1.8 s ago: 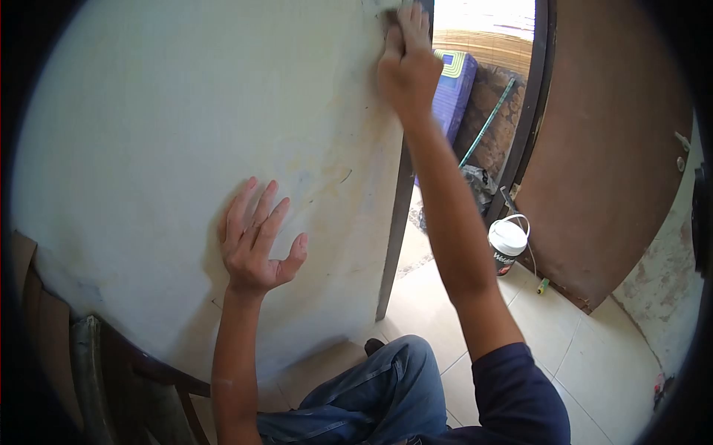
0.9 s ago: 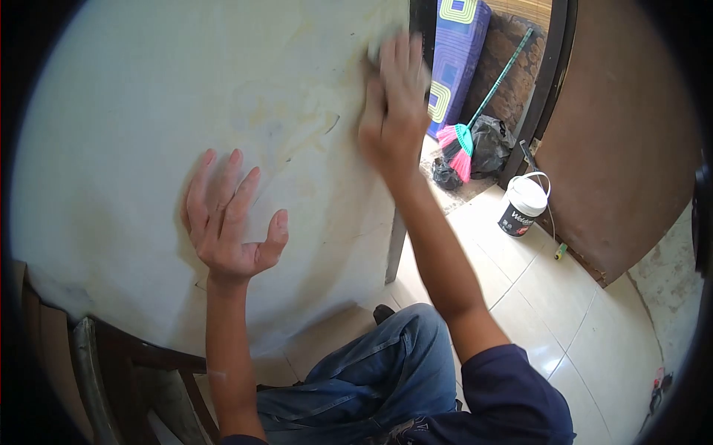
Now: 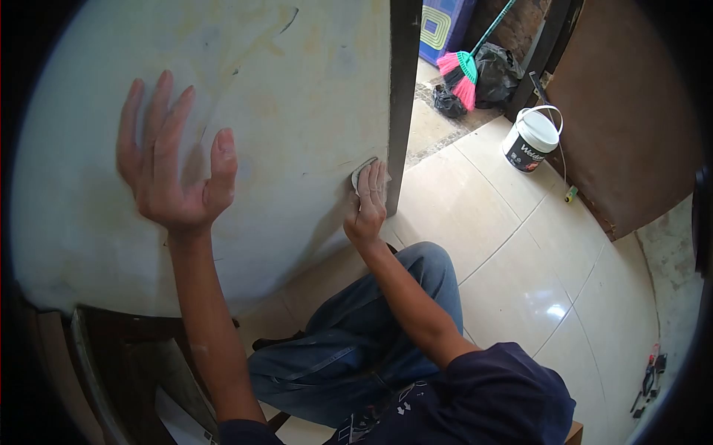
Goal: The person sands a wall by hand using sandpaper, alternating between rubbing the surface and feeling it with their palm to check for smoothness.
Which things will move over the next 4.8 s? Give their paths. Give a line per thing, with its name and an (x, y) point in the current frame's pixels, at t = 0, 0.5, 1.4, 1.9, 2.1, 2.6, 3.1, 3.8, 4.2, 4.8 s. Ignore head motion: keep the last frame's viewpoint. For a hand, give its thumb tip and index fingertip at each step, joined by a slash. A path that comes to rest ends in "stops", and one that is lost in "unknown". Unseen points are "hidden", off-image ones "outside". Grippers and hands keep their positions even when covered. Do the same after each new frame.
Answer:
folded sheet of sandpaper: (363, 176) (378, 19) (363, 193) (369, 202) (371, 172) (371, 204) (374, 193) (381, 215) (350, 192) (306, 280)
left hand: (216, 128)/(191, 91) (211, 127)/(190, 85) (210, 124)/(195, 92) (205, 124)/(199, 95) (204, 125)/(200, 97) (205, 127)/(198, 100) (205, 127)/(202, 104) (184, 224)/(176, 203) (217, 261)/(210, 243) (311, 284)/(308, 290)
right hand: (354, 190)/(363, 165) (362, 36)/outside (353, 205)/(366, 184) (355, 209)/(371, 192) (356, 178)/(377, 160) (358, 211)/(373, 196) (361, 196)/(374, 178) (373, 212)/(377, 213) (337, 216)/(351, 193) (317, 276)/(315, 271)

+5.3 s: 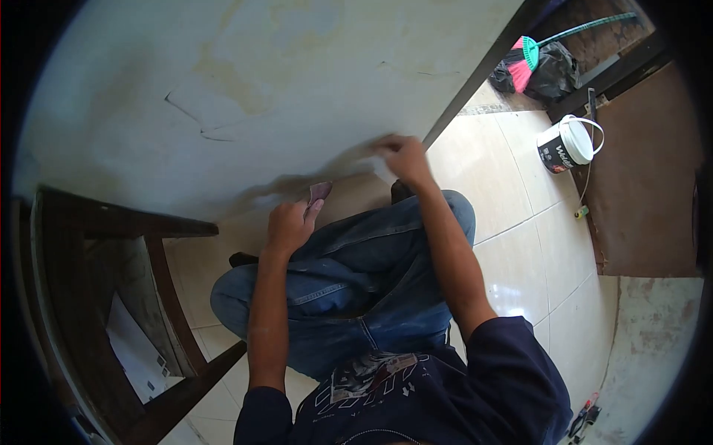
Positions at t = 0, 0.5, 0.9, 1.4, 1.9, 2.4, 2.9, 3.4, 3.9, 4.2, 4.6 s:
folded sheet of sandpaper: (317, 195) (316, 191) (323, 190) (332, 205) (268, 143) (300, 53) (351, 36) (384, 24) (405, 46) outside outside
left hand: (322, 202)/(309, 213) (319, 202)/(307, 209) (323, 201)/(318, 196) (326, 199)/(334, 204) (289, 166)/(286, 134) (333, 59)/(316, 14) (381, 47)/(393, 8) (401, 41)/(435, 10) (416, 62)/(449, 33) (456, 15)/outside (501, 1)/outside
right hand: (381, 148)/(381, 143) (418, 139)/(426, 136) (348, 198)/(350, 167) (342, 203)/(349, 189) (342, 187)/(348, 165) (351, 221)/(354, 192) (354, 225)/(357, 192) (354, 225)/(359, 198) (375, 157)/(384, 161) (396, 104)/(401, 121) (362, 142)/(371, 143)

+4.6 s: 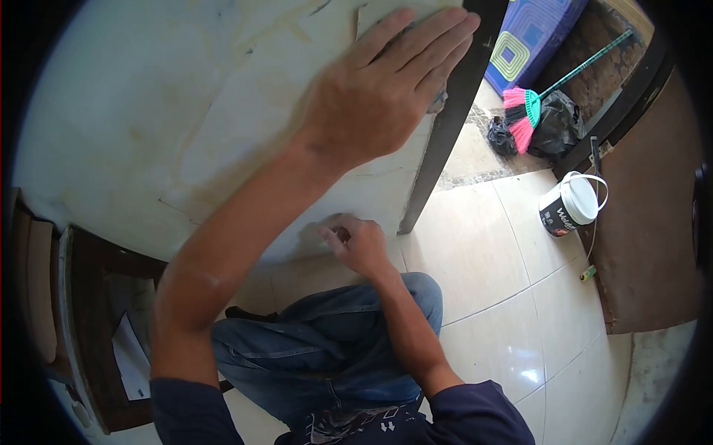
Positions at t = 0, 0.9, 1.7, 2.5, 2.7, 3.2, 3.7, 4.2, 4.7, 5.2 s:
folded sheet of sandpaper: (401, 56) (380, 176) (370, 98) (365, 193) (357, 199) (346, 220) (254, 133) (328, 124) (267, 142) (249, 176)
left hand: (413, 90)/(453, 49) (392, 192)/(419, 164) (391, 115)/(414, 72) (355, 203)/(375, 181) (356, 203)/(372, 179) (335, 238)/(354, 214) (271, 164)/(277, 127) (357, 155)/(372, 115) (315, 169)/(306, 126) (267, 206)/(279, 176)
right hand: (325, 232)/(335, 232) (311, 276)/(320, 256) (311, 279)/(318, 262) (303, 280)/(316, 261) (306, 280)/(318, 259) (325, 252)/(331, 239) (318, 238)/(325, 225) (311, 255)/(320, 240) (311, 271)/(318, 253) (310, 274)/(319, 254)

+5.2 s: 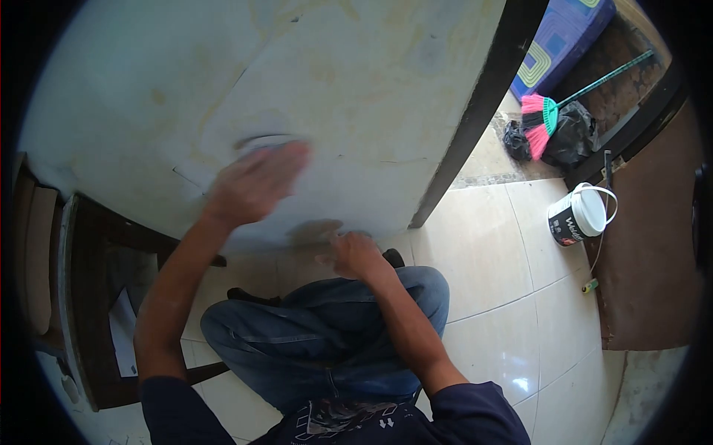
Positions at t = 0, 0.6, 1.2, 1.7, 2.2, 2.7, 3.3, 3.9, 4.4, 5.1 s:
folded sheet of sandpaper: (270, 154) (346, 157) (407, 154) (214, 188) (211, 193) (173, 168) (185, 188) (171, 152) (168, 126) (205, 111)
left hand: (285, 186)/(301, 155) (347, 181)/(363, 155) (402, 180)/(421, 150) (238, 207)/(236, 185) (228, 209)/(226, 191) (207, 172)/(179, 147) (219, 189)/(192, 168) (208, 161)/(185, 130) (215, 136)/(191, 100) (259, 122)/(236, 79)
right hand: (320, 260)/(330, 241) (321, 263)/(331, 242) (323, 269)/(334, 250) (318, 271)/(326, 249) (316, 269)/(326, 247) (319, 268)/(327, 246) (298, 250)/(303, 233) (345, 153)/(349, 168) (350, 155)/(354, 172) (351, 156)/(353, 174)

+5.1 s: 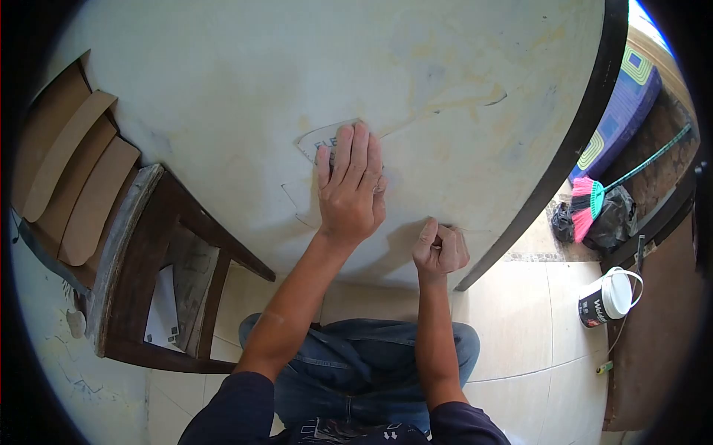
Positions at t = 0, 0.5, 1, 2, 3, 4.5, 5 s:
folded sheet of sandpaper: (336, 150) (347, 74) (342, 76) hidden hidden hidden hidden
left hand: (380, 175)/(368, 134) (409, 93)/(389, 35) (399, 100)/(377, 43) unknown
right hand: (435, 218)/(433, 233) (433, 217)/(433, 230) (434, 218)/(434, 233) (433, 221)/(432, 236) (431, 221)/(429, 235) (424, 292)/(430, 300) unknown

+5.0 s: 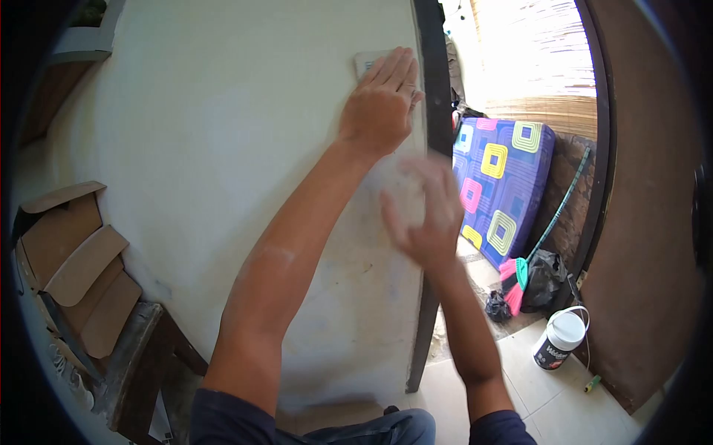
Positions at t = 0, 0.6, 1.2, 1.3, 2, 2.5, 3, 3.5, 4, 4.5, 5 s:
folded sheet of sandpaper: (381, 71) (344, 136) (214, 119) (223, 83) (206, 75) (204, 77) (218, 89) (239, 160) (274, 137) (321, 135) (311, 233)
left hand: (413, 96)/(416, 62) (327, 211)/(323, 195) (258, 355)/(244, 342) (258, 356)/(244, 342) (253, 355)/(244, 343) (249, 354)/(241, 342) (248, 355)/(239, 342) (251, 355)/(237, 342) (267, 361)/(250, 345) (271, 362)/(253, 346) (275, 362)/(256, 346)
right hand: (394, 195)/(407, 165) (351, 173)/(330, 126) (223, 135)/(207, 113) (223, 98)/(218, 73) (196, 82)/(222, 68) (185, 84)/(214, 73) (199, 103)/(224, 94) (226, 186)/(236, 178) (263, 157)/(274, 153) (300, 142)/(320, 149) (294, 244)/(304, 245)

